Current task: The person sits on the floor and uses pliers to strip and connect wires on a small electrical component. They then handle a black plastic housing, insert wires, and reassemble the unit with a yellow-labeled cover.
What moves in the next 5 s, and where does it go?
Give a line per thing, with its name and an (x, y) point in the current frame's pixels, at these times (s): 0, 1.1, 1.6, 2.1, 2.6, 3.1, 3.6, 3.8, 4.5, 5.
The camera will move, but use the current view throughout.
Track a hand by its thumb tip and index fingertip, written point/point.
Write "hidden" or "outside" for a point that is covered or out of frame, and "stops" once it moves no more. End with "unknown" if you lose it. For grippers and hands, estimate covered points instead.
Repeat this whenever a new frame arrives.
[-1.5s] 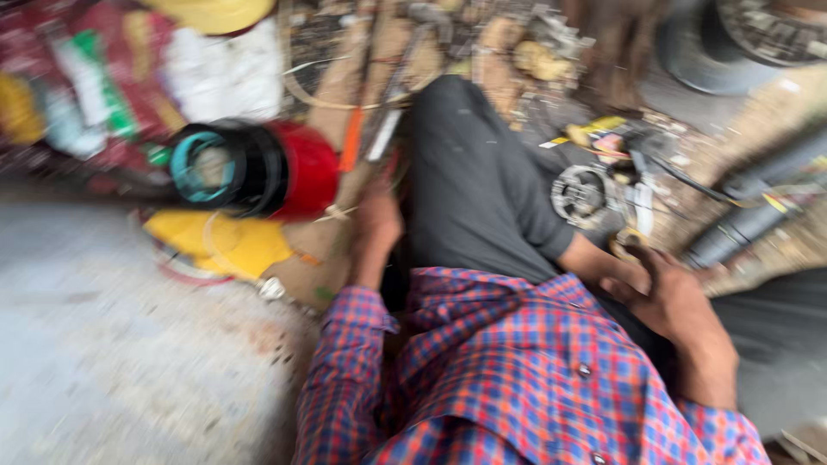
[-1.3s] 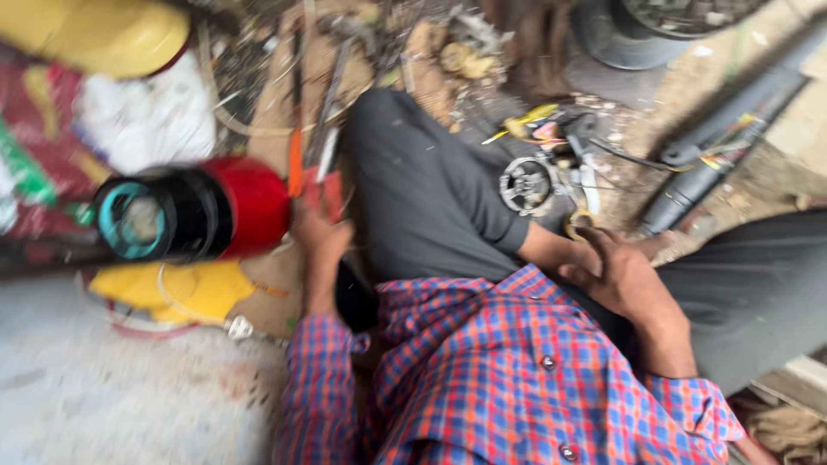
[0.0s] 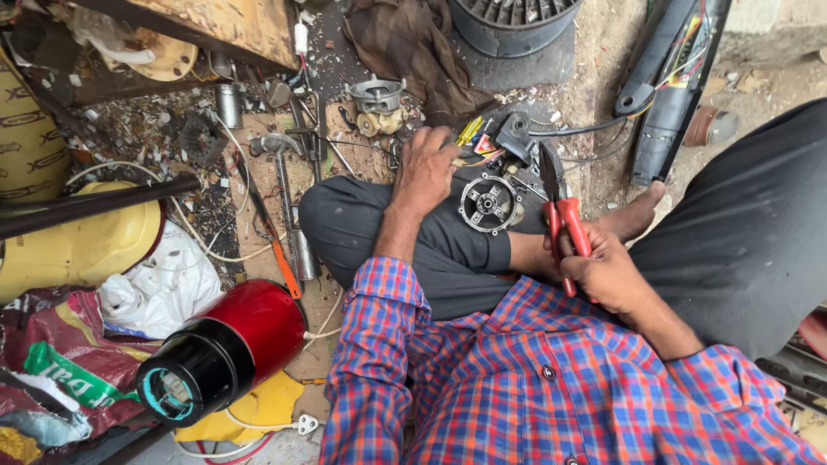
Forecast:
red-handled pliers: (560, 213) (560, 251) (572, 216) (516, 194) (503, 203) (504, 205) (517, 214) (528, 214) (506, 213) (491, 192)
cream plastic wire connector: hidden (490, 185) (502, 152) (486, 148) (477, 162) (478, 164) (478, 147) (476, 142) (471, 148) (456, 147)
left hand: (454, 169)/(460, 150) (495, 189)/(494, 177) (500, 165)/(501, 142) (484, 161)/(485, 138) (475, 173)/(477, 151) (477, 176)/(478, 154) (475, 156)/(476, 139) (474, 151)/(475, 135) (470, 157)/(471, 139) (456, 156)/(457, 138)
right hand: (562, 267)/(555, 251) (563, 284)/(575, 253) (574, 268)/(567, 248) (525, 252)/(500, 218) (522, 264)/(488, 209) (512, 265)/(483, 217) (530, 270)/(501, 229) (535, 266)/(535, 227) (517, 268)/(499, 237) (490, 242)/(478, 214)

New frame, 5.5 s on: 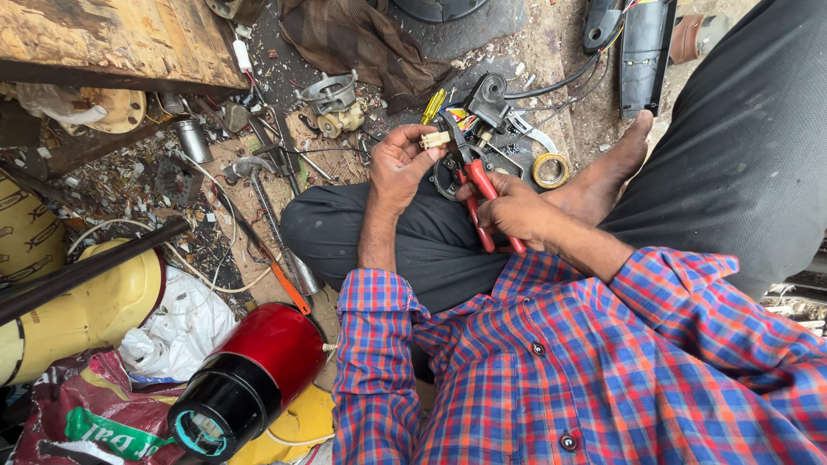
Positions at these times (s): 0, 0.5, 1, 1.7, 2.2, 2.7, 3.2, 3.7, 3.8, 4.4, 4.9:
red-handled pliers: (472, 171) (482, 172) (515, 191) (520, 214) (513, 224) (500, 236) (579, 194) stops
cream plastic wire connector: (435, 139) (449, 142) (479, 161) (434, 162) hidden hidden hidden hidden hidden (343, 13) (343, 13)
metal motor cover with black pivot bracket: (476, 136) (476, 136) (476, 136) (476, 136) (476, 136) (476, 136) (476, 136) (476, 136) (476, 136) (476, 136) (576, 59)
yellow tape roll: (550, 171) (550, 171) (550, 171) (550, 171) (550, 171) (550, 171) (550, 171) (612, 120) (613, 115) (631, 112) (645, 119)
black cable with colored wires: (550, 88) (550, 88) (550, 88) (550, 88) (550, 88) (550, 88) (550, 88) (550, 88) (550, 88) (550, 88) (669, 21)
left hand: (436, 150)/(433, 130) (448, 152)/(441, 132) (466, 166)/(460, 146) (428, 156)/(413, 141) (422, 115)/(413, 103) (404, 118)/(400, 103) (418, 103)/(417, 89) (441, 85)/(432, 79) (417, 64)/(409, 56) (459, 72)/(448, 58) (531, 92)/(527, 84)
right hand: (478, 221)/(464, 195) (488, 210)/(482, 196) (486, 236)/(499, 223) (508, 244)/(497, 231) (521, 248)/(520, 238) (508, 258)/(502, 228) (565, 170)/(565, 151) (582, 150)/(586, 133) (582, 152)/(584, 133) (598, 139)/(599, 117) (576, 83)/(579, 55)

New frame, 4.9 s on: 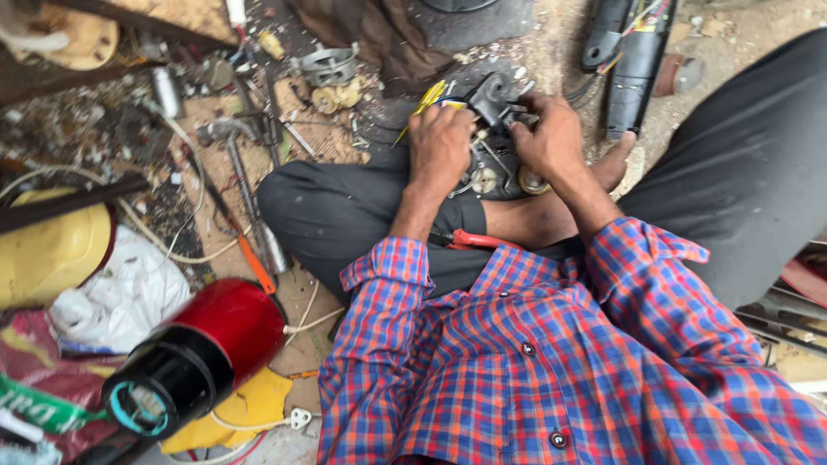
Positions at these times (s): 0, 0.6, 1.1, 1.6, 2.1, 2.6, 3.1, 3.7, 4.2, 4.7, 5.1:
metal motor cover with black pivot bracket: (482, 119) (477, 133) (487, 125) (481, 106) (432, 101) (439, 117) (494, 142) (482, 161) (482, 172) (470, 180) (457, 162)
black cable with colored wires: (579, 93) (531, 120) (520, 108) (524, 94) (530, 87) (535, 81) (546, 78) stops
left hand: (473, 125)/(471, 116) (459, 133)/(459, 128) (491, 150)/(463, 87) (475, 131)/(460, 66) (436, 133)/(415, 57) (449, 151)/(419, 66) (497, 191)/(462, 115) (447, 208)/(411, 153) (452, 210)/(431, 168) (431, 224)/(426, 181) (403, 197)/(411, 151)
right hand: (514, 123)/(522, 98) (517, 137)/(512, 108) (532, 111)/(512, 95) (539, 102)/(522, 88) (566, 82)/(567, 67) (540, 95)/(538, 85) (513, 150)/(509, 131) (555, 144)/(534, 114) (573, 174)/(580, 152) (563, 222)/(566, 170) (555, 247)/(569, 162)

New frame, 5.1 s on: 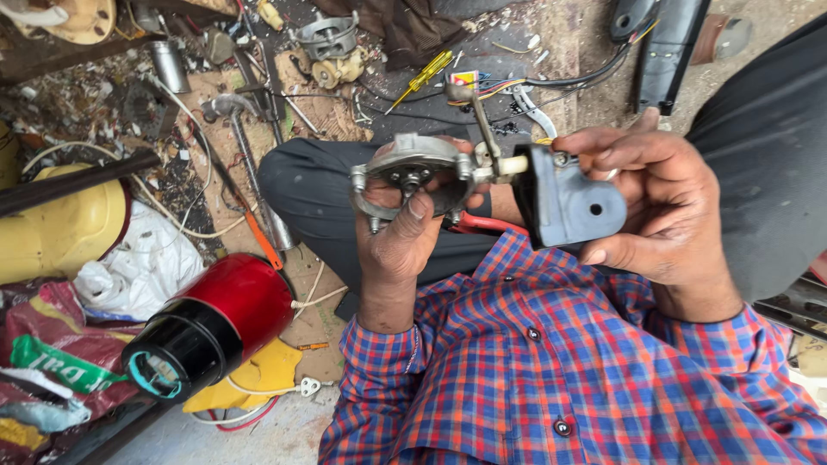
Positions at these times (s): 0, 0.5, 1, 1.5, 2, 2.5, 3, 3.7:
metal motor cover with black pivot bracket: (485, 181) (490, 180) (477, 186) (471, 227) (471, 235) (498, 233) (513, 238) (501, 271)
left hand: (423, 200)/(433, 148) (434, 198)/(443, 150) (439, 193)/(442, 162) (430, 234)/(425, 193) (428, 240)/(422, 195) (467, 245)/(453, 210) (461, 277)/(463, 216) (473, 305)/(485, 255)
right hand: (583, 259)/(606, 168) (609, 268)/(587, 175) (624, 149)/(561, 169) (606, 223)/(551, 199) (597, 252)/(553, 215) (579, 246)/(562, 186) (607, 262)/(597, 215) (602, 236)/(550, 193)

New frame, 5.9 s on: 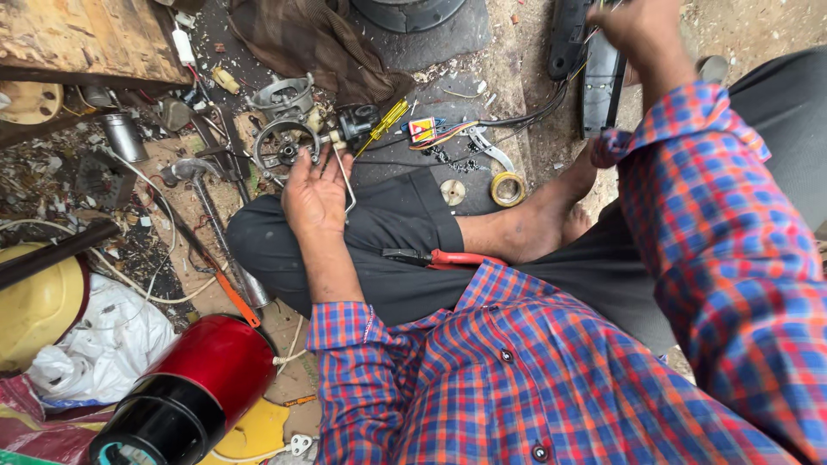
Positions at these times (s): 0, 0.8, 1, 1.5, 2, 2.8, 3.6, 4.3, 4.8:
metal motor cover with black pivot bracket: (317, 139) (334, 110) stops
long black housing half with pivot end: (567, 39) (567, 39) (567, 39) (567, 39) (567, 39) (567, 39) outside outside outside
black cable with colored wires: (523, 119) (517, 118) (531, 111) (546, 108) (554, 96) (560, 86) (596, 42) hidden hidden
left hand: (302, 153)/(308, 146) (461, 125)/(460, 114) (466, 131)/(465, 129) (477, 150)/(468, 145) (471, 151)/(463, 144) (473, 154)/(465, 147) (544, 52)/(551, 16) (540, 52)/(539, 29) (540, 49)/(538, 41)

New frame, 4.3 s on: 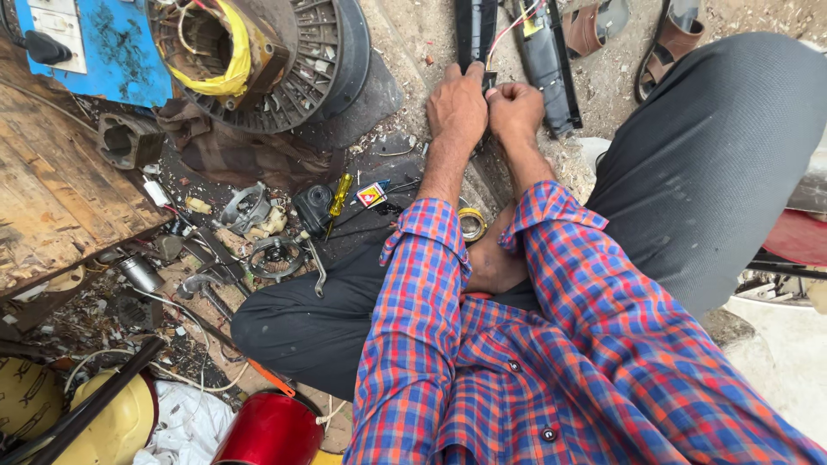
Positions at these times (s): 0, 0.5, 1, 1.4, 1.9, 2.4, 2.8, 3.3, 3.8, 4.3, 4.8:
long black housing half with pivot end: (476, 31) (481, 35) (483, 36) (489, 41) (500, 22) outside (484, 8) (498, 98) (573, 127) (578, 126) (583, 149)
long black housing half with circuit board: (548, 62) (548, 62) (548, 62) (571, 53) (566, 28) (560, 4) (562, 34) (552, 141) (563, 226) (548, 237) (574, 235)
black cable with colored wires: hidden hidden hidden hidden hidden (500, 147) (490, 117) (484, 206) (485, 214) (479, 206) (494, 225)
left hand: (485, 80)/(478, 58) (484, 78)/(481, 69) (485, 85)/(485, 76) (489, 90)/(488, 83) (502, 112)/(497, 86) (517, 94)/(510, 57) (464, 192)/(464, 144) (449, 279)/(453, 238) (422, 254)/(448, 225) (412, 245)/(442, 221) (405, 264)/(433, 236)
right hand: (481, 72)/(486, 77) (489, 58)/(497, 57) (485, 32)/(492, 38) (546, 5)/(552, 7) (572, 42)/(583, 28) (568, 8)/(576, 6) (542, 91)/(557, 26) (553, 183)/(544, 119) (566, 251)/(555, 209) (708, 181)/(694, 176) (824, 5)/outside

